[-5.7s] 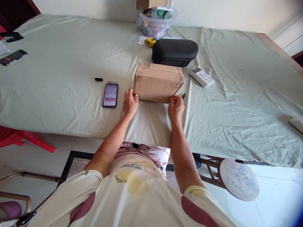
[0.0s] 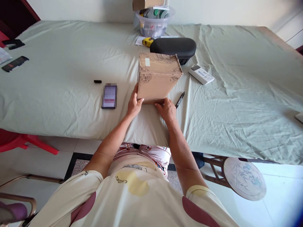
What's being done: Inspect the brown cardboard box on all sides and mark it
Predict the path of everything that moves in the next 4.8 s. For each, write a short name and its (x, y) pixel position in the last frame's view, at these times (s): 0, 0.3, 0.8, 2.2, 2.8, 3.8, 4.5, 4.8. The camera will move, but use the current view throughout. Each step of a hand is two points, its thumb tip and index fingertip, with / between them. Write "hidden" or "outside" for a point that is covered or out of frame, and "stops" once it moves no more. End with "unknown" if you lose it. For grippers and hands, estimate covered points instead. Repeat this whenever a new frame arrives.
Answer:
brown cardboard box with scribbled corners: (158, 77) (158, 78) (158, 78) (158, 77) (159, 76) (162, 72) (157, 74) (157, 74)
left hand: (145, 97)/(137, 84) (147, 98)/(136, 83) (144, 91)/(129, 72) (148, 85)/(144, 69) (145, 92)/(137, 75) (144, 92)/(143, 91) (144, 93)/(142, 88) (146, 95)/(141, 87)
right hand: (155, 102)/(159, 102) (155, 102)/(160, 102) (155, 99)/(161, 99) (179, 74)/(176, 68) (172, 84)/(173, 76) (168, 88)/(172, 80) (168, 89)/(165, 86) (167, 88)/(164, 87)

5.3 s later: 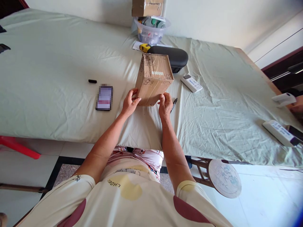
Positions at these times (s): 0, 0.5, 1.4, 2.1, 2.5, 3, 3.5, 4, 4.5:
black marker pen: (174, 103) (174, 103) (174, 103) (174, 103) (174, 103) (174, 103) (175, 103) (182, 95) (155, 102)
right hand: (162, 94)/(158, 95) (169, 93)/(176, 81) (169, 86)/(170, 76) (155, 86)/(172, 73) (151, 84)/(169, 71) (154, 85)/(174, 72) (170, 105)/(171, 102) (183, 96)/(182, 89) (152, 107)/(151, 100)

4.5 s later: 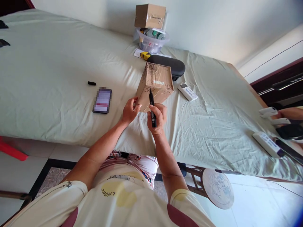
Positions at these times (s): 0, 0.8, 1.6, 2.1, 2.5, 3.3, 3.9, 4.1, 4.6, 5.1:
black marker pen: (152, 108) (181, 104) (173, 104) (171, 108) stops
smartphone with lit screen: (103, 101) (103, 101) (103, 98) (111, 99) (125, 93) (141, 97) (138, 97) (142, 99) (140, 98) (105, 97)
left hand: (140, 104)/(137, 98) (136, 106)/(137, 102) (111, 100)/(101, 89) (116, 102)/(108, 90) (129, 99)/(116, 83) (143, 104)/(127, 85) (129, 95)/(133, 90) (132, 97)/(136, 91) (130, 95)/(134, 90) (106, 88)/(105, 85)
right hand: (150, 112)/(149, 105) (174, 106)/(179, 97) (167, 109)/(169, 102) (151, 110)/(158, 100) (153, 105)/(159, 102) (140, 117)/(136, 114) (140, 117)/(137, 111) (141, 118)/(139, 113) (141, 118)/(139, 112) (157, 106)/(155, 105)

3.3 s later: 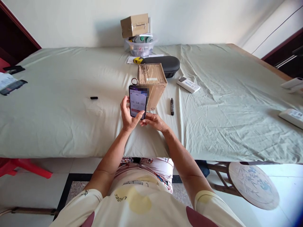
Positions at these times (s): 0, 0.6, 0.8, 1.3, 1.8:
smartphone with lit screen: (138, 102) (136, 103) (139, 103) (138, 103) (107, 108)
left hand: (143, 108)/(123, 94) (127, 103)/(130, 97) (129, 104)/(133, 97) (127, 103)/(131, 97) (106, 100)/(105, 98)
right hand: (142, 121)/(138, 118) (142, 121)/(139, 116) (143, 121)/(141, 117) (143, 121)/(141, 116) (156, 107)/(155, 106)

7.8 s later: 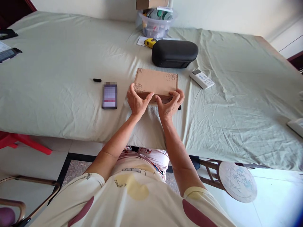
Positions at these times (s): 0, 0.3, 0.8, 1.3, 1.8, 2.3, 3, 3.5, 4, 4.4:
brown cardboard box with scribbled corners: (156, 85) (156, 85) (153, 85) (155, 81) (159, 84) (159, 83) (159, 80) (154, 80) (151, 77) (158, 78)
left hand: (153, 92)/(133, 82) (151, 92)/(133, 81) (144, 90)/(139, 81) (157, 100)/(153, 89) (156, 101)/(154, 90) (149, 96)/(147, 84) (154, 96)/(144, 91) (148, 94)/(143, 86) (142, 90)/(142, 88) (153, 100)/(143, 84)
right hand: (157, 96)/(168, 92) (163, 95)/(169, 92) (168, 97)/(167, 95) (159, 99)/(157, 97) (178, 94)/(176, 91) (179, 94)/(175, 96) (178, 94)/(179, 90) (159, 101)/(161, 96) (157, 102)/(159, 97) (158, 102)/(161, 98)

